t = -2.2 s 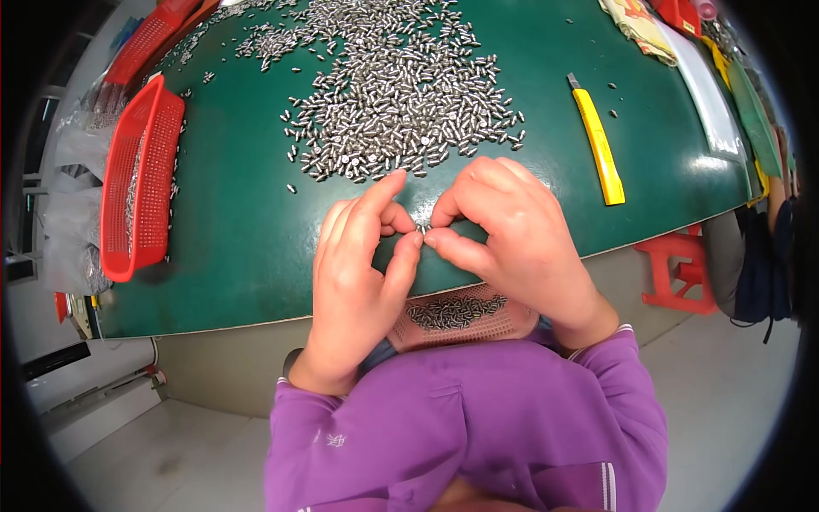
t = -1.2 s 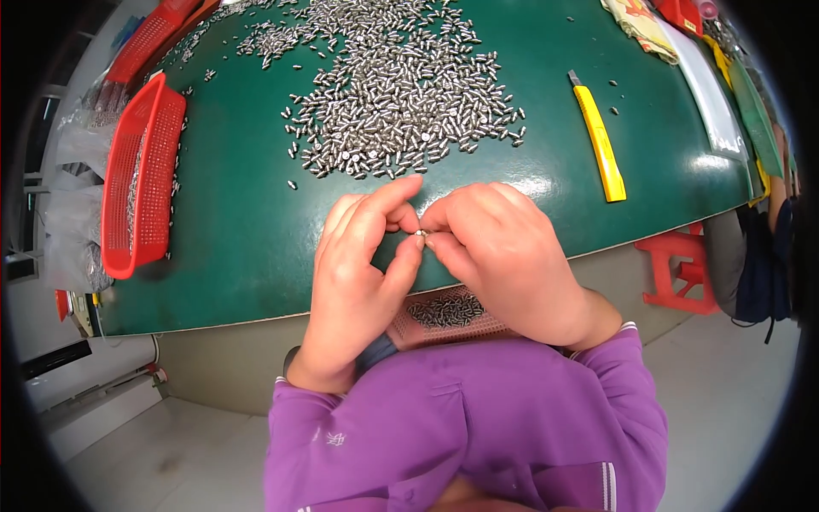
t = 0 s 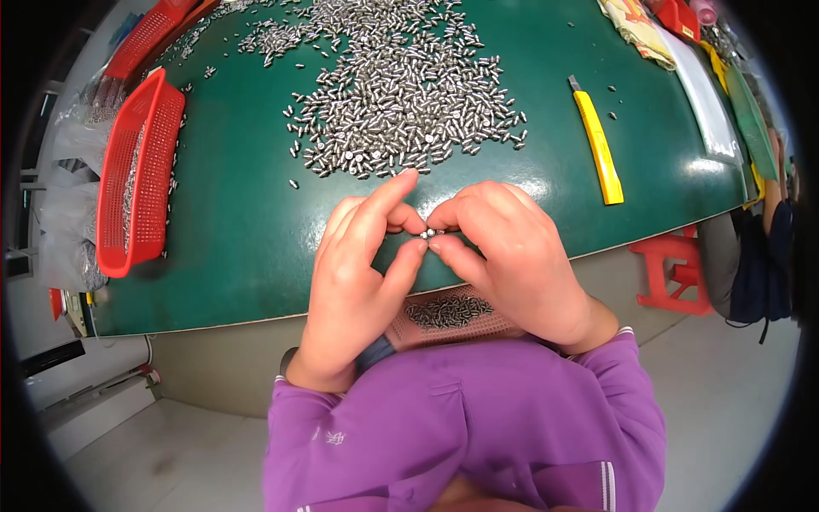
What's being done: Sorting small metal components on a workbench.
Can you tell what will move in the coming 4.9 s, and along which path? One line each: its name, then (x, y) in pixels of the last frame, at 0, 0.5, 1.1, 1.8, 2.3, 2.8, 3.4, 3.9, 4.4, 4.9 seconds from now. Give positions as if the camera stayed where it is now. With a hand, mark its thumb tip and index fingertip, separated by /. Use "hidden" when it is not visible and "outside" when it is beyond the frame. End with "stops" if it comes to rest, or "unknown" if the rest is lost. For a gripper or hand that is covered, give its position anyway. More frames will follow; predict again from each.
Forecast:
bunch of small metal pins: hidden hidden (418, 198) (421, 213) (430, 215) (429, 215) (425, 217) (423, 218) stops
left hand: (410, 245)/(411, 174) (374, 244)/(373, 176) (403, 210)/(408, 142) (407, 223)/(411, 155) (406, 224)/(423, 166) (400, 233)/(412, 161) (412, 231)/(389, 140) (406, 234)/(401, 149) (410, 232)/(404, 155) (409, 227)/(402, 154)
right hand: (443, 243)/(444, 224) (434, 257)/(433, 237) (444, 199)/(438, 179) (448, 226)/(450, 210) (453, 226)/(449, 204) (455, 228)/(449, 205) (445, 230)/(440, 207) (446, 229)/(444, 210) (447, 225)/(443, 207) (447, 222)/(445, 206)

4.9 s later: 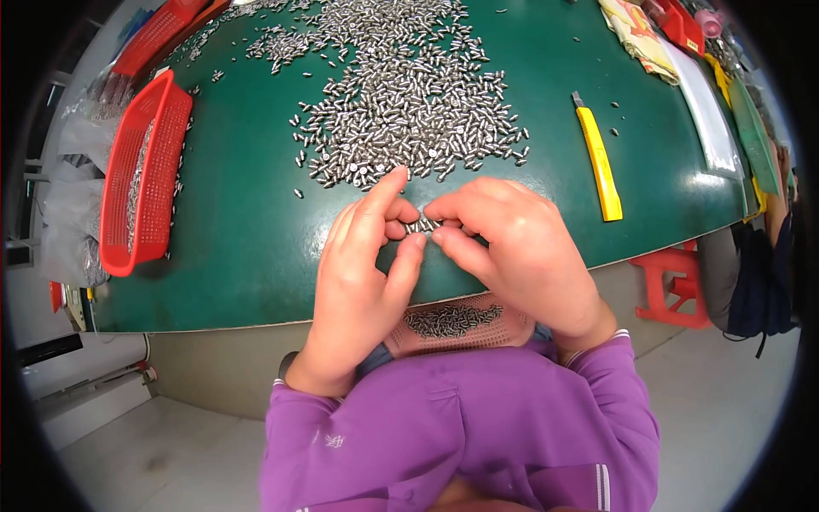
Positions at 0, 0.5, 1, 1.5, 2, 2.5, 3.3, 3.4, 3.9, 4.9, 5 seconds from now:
bunch of small metal pins: hidden hidden hidden hidden hidden hidden hidden (410, 194) (423, 228) (418, 244) (422, 248)
left hand: (411, 238)/(406, 168) (413, 238)/(411, 177) (409, 236)/(405, 175) (413, 237)/(413, 176) (407, 237)/(408, 168) (397, 230)/(404, 165) (398, 221)/(395, 146) (399, 224)/(397, 151) (409, 234)/(410, 164) (409, 251)/(415, 179) (409, 255)/(416, 180)
right hand: (449, 236)/(447, 220) (446, 238)/(449, 222) (441, 239)/(448, 228) (451, 240)/(459, 228) (449, 240)/(449, 215) (438, 257)/(439, 240) (463, 205)/(450, 164) (453, 211)/(437, 177) (453, 230)/(431, 190) (447, 249)/(420, 209) (446, 252)/(416, 211)

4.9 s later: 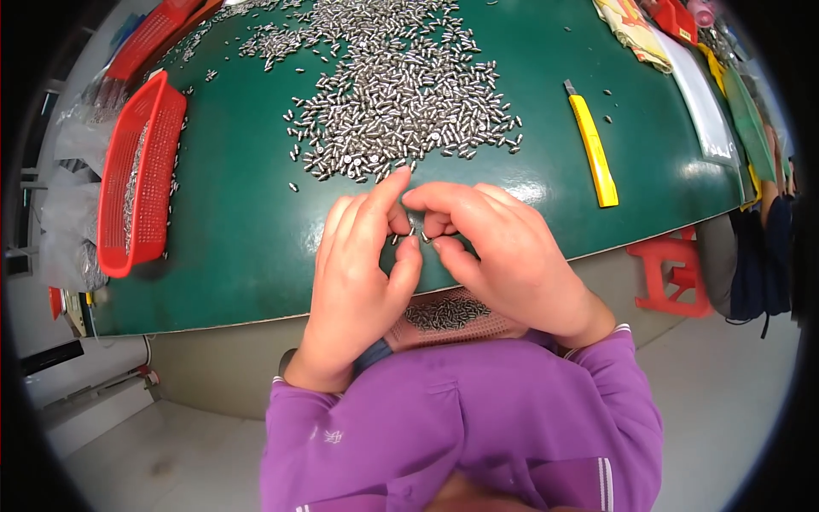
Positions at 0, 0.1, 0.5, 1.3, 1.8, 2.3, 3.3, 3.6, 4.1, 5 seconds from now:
left hand: (404, 242)/(408, 169) (405, 246)/(409, 170) (396, 253)/(390, 166) (399, 250)/(394, 170) (389, 241)/(374, 161) (402, 252)/(386, 165) (404, 252)/(386, 166) (404, 250)/(395, 171) (402, 258)/(395, 172) (397, 254)/(388, 169)
right hand: (443, 238)/(414, 198) (441, 241)/(410, 200) (436, 251)/(411, 198) (432, 249)/(405, 194) (431, 249)/(407, 200) (436, 251)/(409, 184) (438, 243)/(418, 178) (434, 239)/(411, 181) (435, 249)/(412, 188) (428, 255)/(425, 237)

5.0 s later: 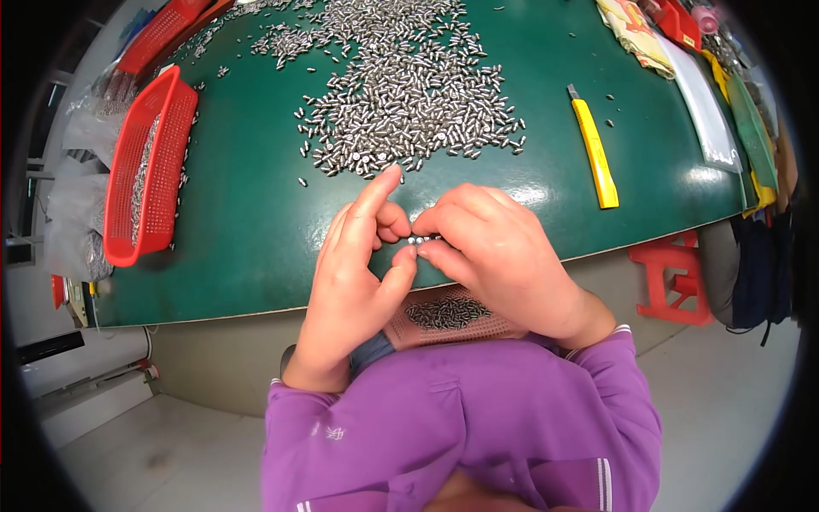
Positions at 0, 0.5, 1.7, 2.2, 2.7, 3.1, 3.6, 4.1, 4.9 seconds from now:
yellow utility knife: (595, 147) (595, 147) (522, 276) (473, 270) (470, 272) (469, 269) (593, 142) (601, 155) (601, 155)
small metal pin: hidden (411, 237) (412, 229) (409, 228) (412, 229) (403, 225) (394, 241) (375, 240) (400, 252)
left hand: (401, 250)/(395, 167) (403, 244)/(408, 178) (399, 236)/(396, 230) (399, 237)/(391, 232) (402, 237)/(392, 236) (394, 233)/(387, 229) (379, 247)/(382, 228) (367, 246)/(361, 229) (401, 257)/(373, 256)
right hand: (432, 251)/(430, 234) (428, 253)/(428, 236) (532, 297)/(531, 252) (485, 310)/(467, 245) (494, 309)/(464, 243) (497, 300)/(461, 239) (592, 165)/(595, 126) (564, 276)/(567, 265) (522, 268)/(525, 252)

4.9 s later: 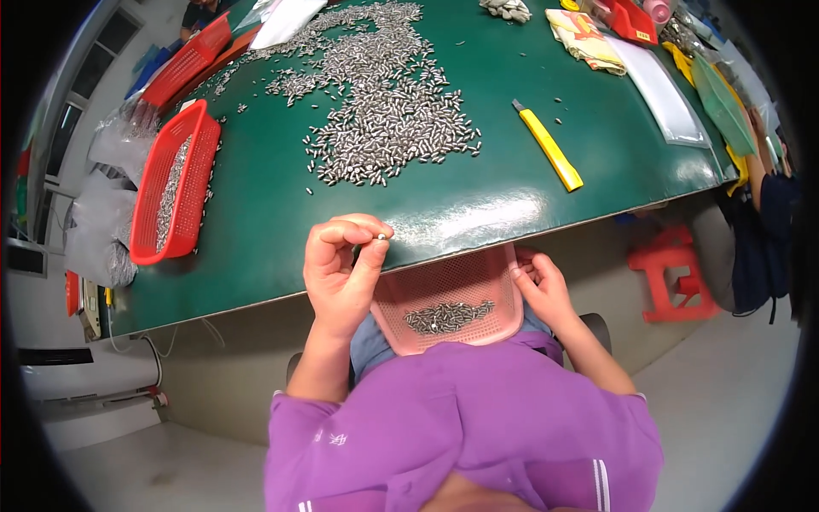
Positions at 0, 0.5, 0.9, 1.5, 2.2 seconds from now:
pink plastic basket: (447, 294) (448, 294) (462, 303) (560, 324) (701, 354)
small metal pin: (383, 237) (394, 241) (452, 288) hidden hidden
left hand: (384, 243)/(360, 238) (390, 246)/(379, 242) (432, 282)/(433, 274) (450, 318)/(440, 294) (520, 338)/(526, 316)
right hand: (508, 272)/(511, 257) (495, 285)/(509, 278) (502, 278)/(506, 256) (579, 298)/(573, 271) (713, 344)/(706, 316)

